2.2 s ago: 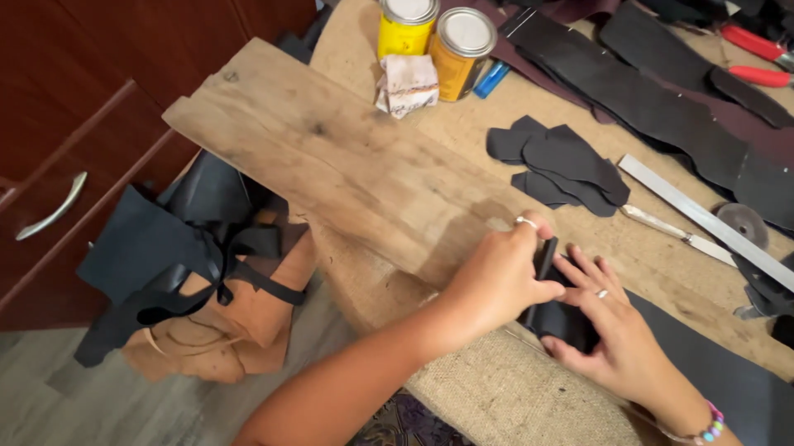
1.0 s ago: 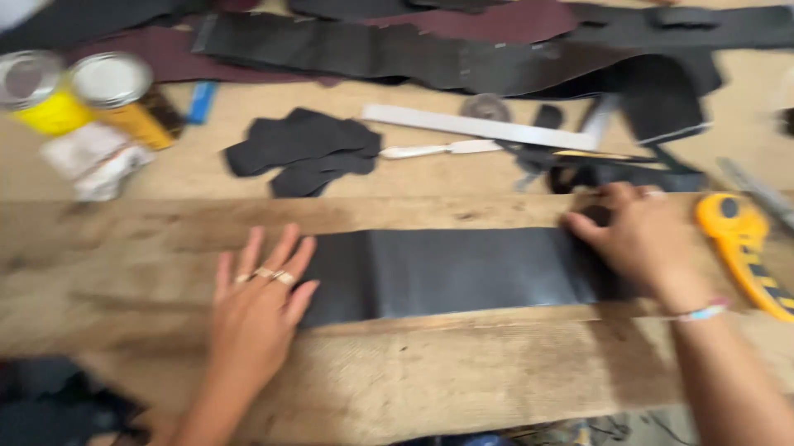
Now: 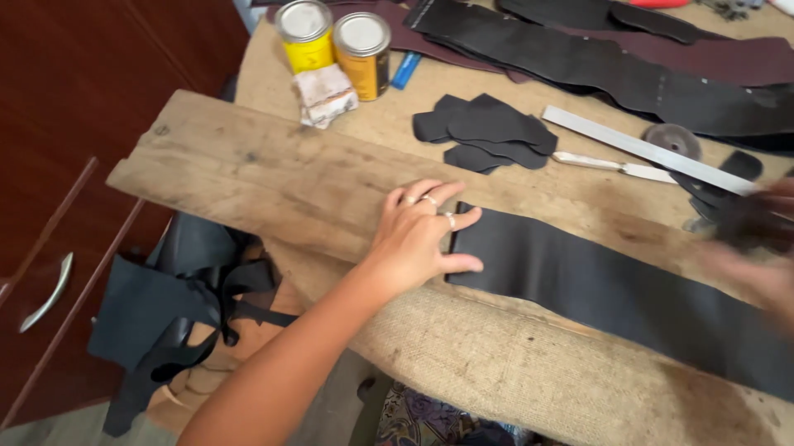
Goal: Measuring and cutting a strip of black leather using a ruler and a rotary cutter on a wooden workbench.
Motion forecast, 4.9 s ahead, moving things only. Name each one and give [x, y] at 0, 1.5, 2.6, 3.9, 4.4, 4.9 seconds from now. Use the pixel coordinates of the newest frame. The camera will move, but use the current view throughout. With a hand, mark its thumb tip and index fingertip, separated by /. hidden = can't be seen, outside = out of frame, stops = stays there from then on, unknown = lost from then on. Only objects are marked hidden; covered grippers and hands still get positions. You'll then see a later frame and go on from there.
long black leather strip: [627, 297] [657, 305] [654, 298] [652, 267] [652, 275] [659, 271]
round metal disc weight: [751, 223] [480, 250] [480, 250] hidden hidden hidden
left hand: [478, 267]/[476, 217] [466, 295]/[479, 206] [465, 294]/[481, 210] [758, 352]/outside [723, 353]/[785, 330] [734, 346]/[790, 326]
right hand: [689, 255]/[747, 186] outside outside outside outside [772, 356]/outside

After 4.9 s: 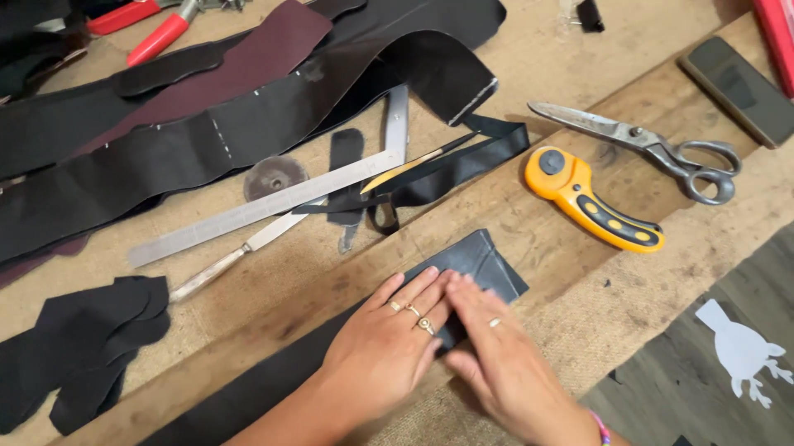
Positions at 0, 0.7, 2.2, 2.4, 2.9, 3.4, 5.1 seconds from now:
long black leather strip: [320, 365] [361, 338] [351, 365] [350, 366] [350, 369] [350, 366] [367, 348]
yellow rotary cutter: [586, 202] [586, 202] [605, 346] [600, 341] [600, 342] [602, 343] [586, 331]
left hand: [438, 346]/[457, 290] [473, 332]/[511, 304] [491, 339]/[516, 303] [493, 341]/[516, 303] [492, 345]/[514, 304] [493, 345]/[514, 304] [491, 333]/[511, 298]
right hand: [445, 363]/[450, 290] [582, 247]/[603, 212] [645, 371]/[635, 324] [639, 370]/[631, 319] [642, 369]/[632, 319] [644, 369]/[633, 318] [601, 356]/[611, 323]

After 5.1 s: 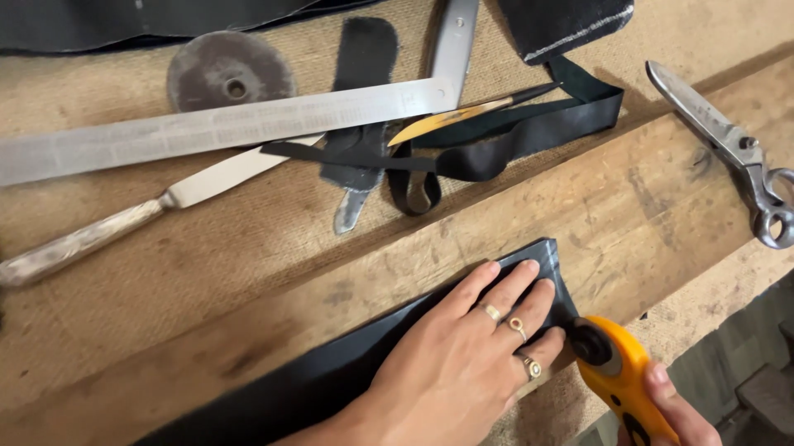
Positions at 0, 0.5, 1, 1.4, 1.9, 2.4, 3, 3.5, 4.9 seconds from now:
yellow rotary cutter: [623, 379] [621, 375] [620, 371] [623, 367] [625, 369] [627, 374] [630, 374] [629, 371] [609, 345]

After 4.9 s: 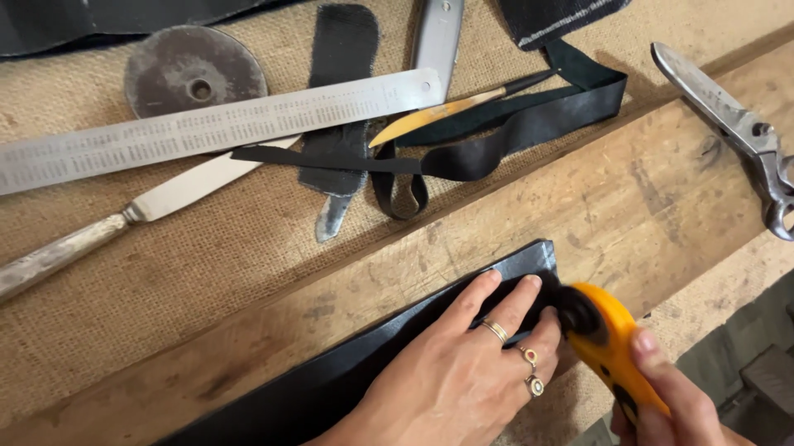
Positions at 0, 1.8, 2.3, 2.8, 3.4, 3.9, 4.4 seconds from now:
long black leather strip: [347, 374] [363, 372] [355, 369] [353, 371] [351, 380] [327, 388] [331, 387]
yellow rotary cutter: [610, 352] hidden [609, 350] [609, 330] [608, 305] [635, 352] [623, 391]
left hand: [527, 389]/[559, 344] [538, 383]/[547, 352] [532, 382]/[547, 349] [530, 388]/[553, 350] [532, 391]/[560, 347] [506, 415]/[555, 365] [510, 408]/[559, 360]

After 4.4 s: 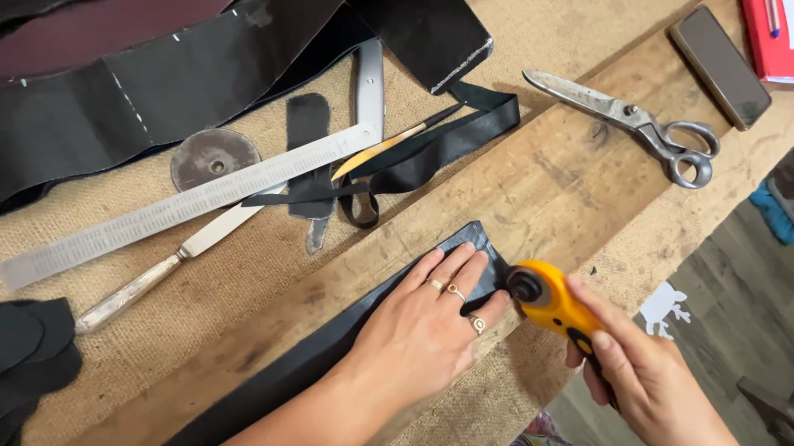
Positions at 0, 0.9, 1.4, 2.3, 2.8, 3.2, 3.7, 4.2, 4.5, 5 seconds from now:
long black leather strip: [329, 347] [299, 369] [301, 369] [315, 360] [310, 363] [308, 367] [305, 371] [302, 371] stops
yellow rotary cutter: [566, 312] [557, 296] [559, 299] [558, 295] [548, 283] [542, 275] [534, 267] [537, 274] stops
left hand: [474, 342]/[504, 295] [469, 345]/[495, 296] [471, 344]/[498, 295] [475, 345]/[499, 296] [480, 341]/[498, 295] [481, 346]/[502, 297] [482, 342]/[502, 298] [480, 335]/[471, 257] [475, 329]/[467, 250] [471, 323]/[472, 255]
right hand: [600, 341]/[579, 281] [595, 319]/[569, 258] [598, 322]/[572, 262] [591, 319]/[574, 264] [577, 308]/[562, 253] [573, 299]/[556, 245] [557, 288]/[545, 237] [569, 298]/[556, 245] stops

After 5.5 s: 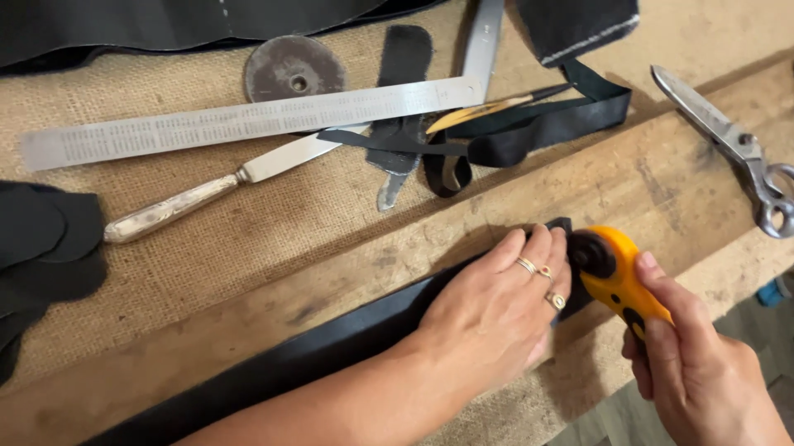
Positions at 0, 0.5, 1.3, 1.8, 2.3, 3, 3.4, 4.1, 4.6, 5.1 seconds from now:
long black leather strip: [347, 337] [353, 332] [388, 327] [425, 310] [408, 314] [367, 324] [379, 323] [377, 317] [387, 328] [451, 330]
yellow rotary cutter: [619, 286] [615, 261] [666, 291] [664, 315] [640, 330] [622, 340] [620, 330] [606, 280] [658, 225] [730, 210]
left hand: [554, 321]/[569, 250] [553, 319]/[570, 254] [548, 338]/[580, 286] [537, 334]/[578, 286] [533, 333]/[576, 290] [532, 345]/[566, 302] [548, 343]/[577, 301] [541, 330]/[566, 299] [550, 307]/[580, 282] [520, 281]/[544, 224]
right hand: [657, 319]/[648, 257] [636, 309]/[639, 246] [661, 328]/[684, 257] [672, 351]/[672, 280] [656, 376]/[664, 307] [646, 385]/[639, 311] [635, 380]/[637, 311] [614, 326]/[624, 259] [663, 258]/[691, 183] [637, 265]/[648, 252]

